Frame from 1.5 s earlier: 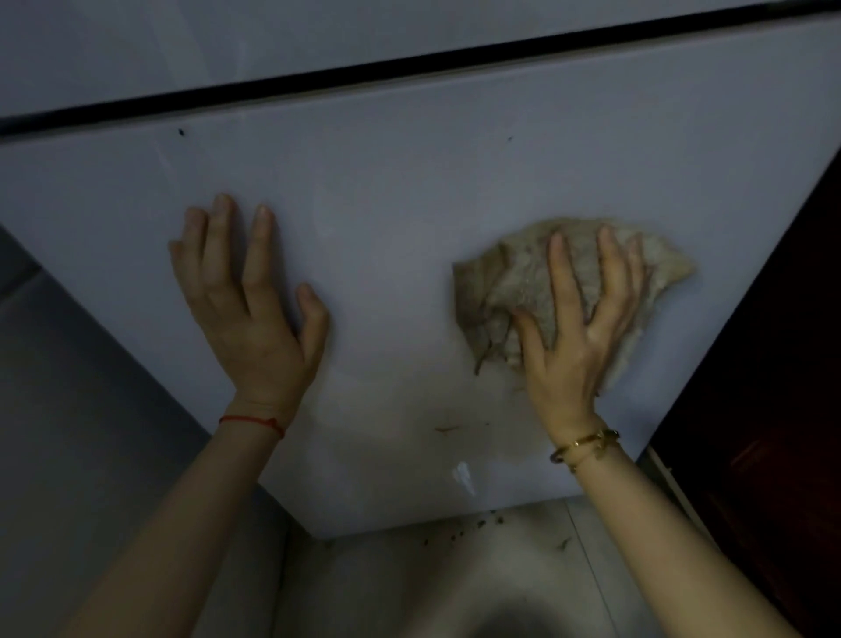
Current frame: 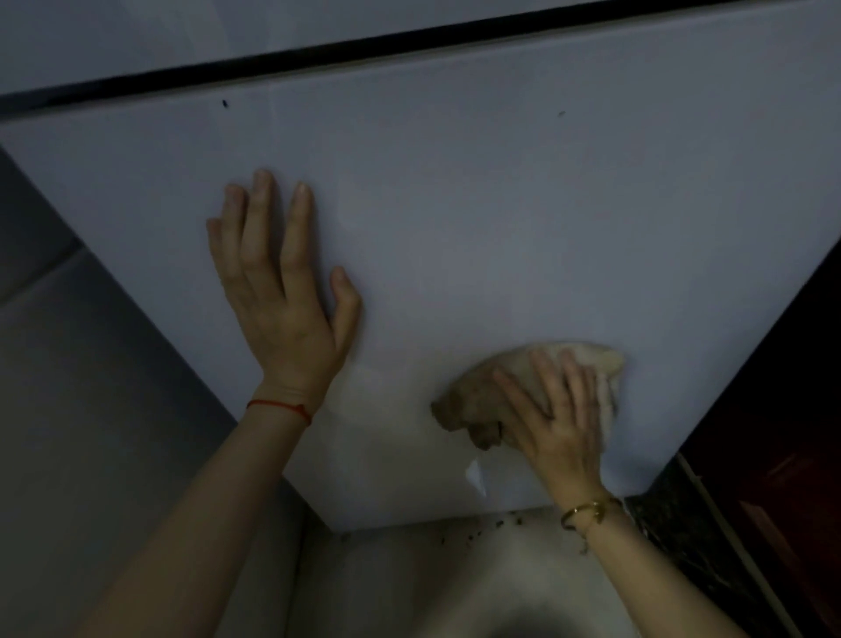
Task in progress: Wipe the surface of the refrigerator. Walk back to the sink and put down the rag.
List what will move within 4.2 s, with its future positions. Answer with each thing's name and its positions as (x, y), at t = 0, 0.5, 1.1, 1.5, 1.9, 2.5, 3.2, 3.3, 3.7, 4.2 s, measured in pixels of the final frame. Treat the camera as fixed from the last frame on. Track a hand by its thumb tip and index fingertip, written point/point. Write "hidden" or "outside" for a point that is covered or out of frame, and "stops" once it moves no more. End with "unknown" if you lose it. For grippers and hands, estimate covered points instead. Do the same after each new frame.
grey cleaning rag: (528, 389) (580, 290) (569, 228) (624, 174) (608, 186) (544, 335) (560, 404) (622, 368) hidden hidden
left hand: (325, 250)/(282, 186) (326, 252)/(286, 186) (329, 252)/(289, 187) (329, 254)/(290, 190) (329, 256)/(290, 190) (327, 253)/(286, 189) (344, 263)/(322, 201) (387, 239)/(387, 206) unknown
right hand: (508, 396)/(501, 360) (533, 280)/(593, 229) (518, 217)/(584, 148) (584, 154)/(678, 93) (563, 168)/(643, 103) (496, 328)/(538, 283) (589, 402)/(572, 350) (647, 351)/(625, 299) unknown

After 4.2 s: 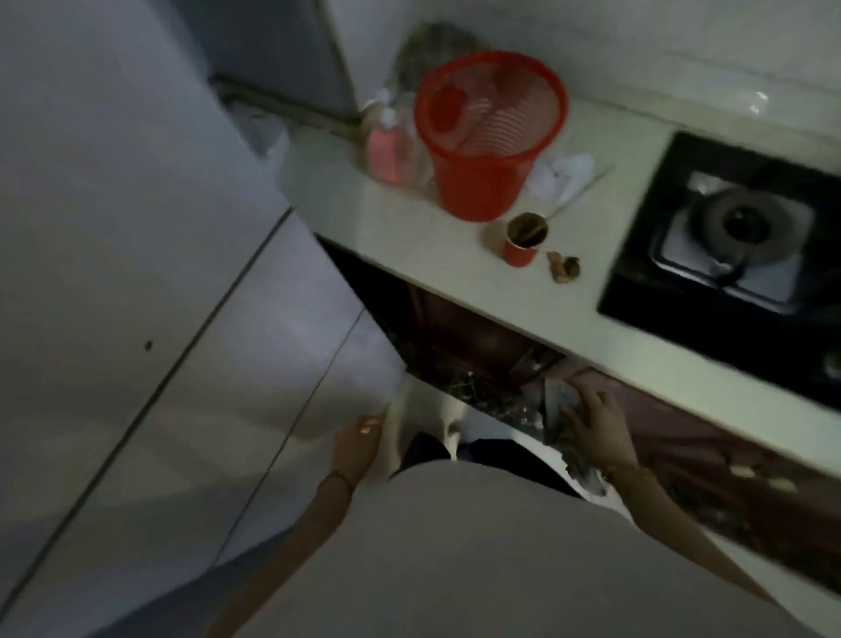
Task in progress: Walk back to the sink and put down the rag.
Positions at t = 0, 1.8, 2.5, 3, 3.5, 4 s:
grey cleaning rag: (560, 410) outside outside outside outside outside
left hand: (374, 427)/(380, 424) outside outside outside outside outside
right hand: (567, 410)/(573, 386) outside outside outside outside outside

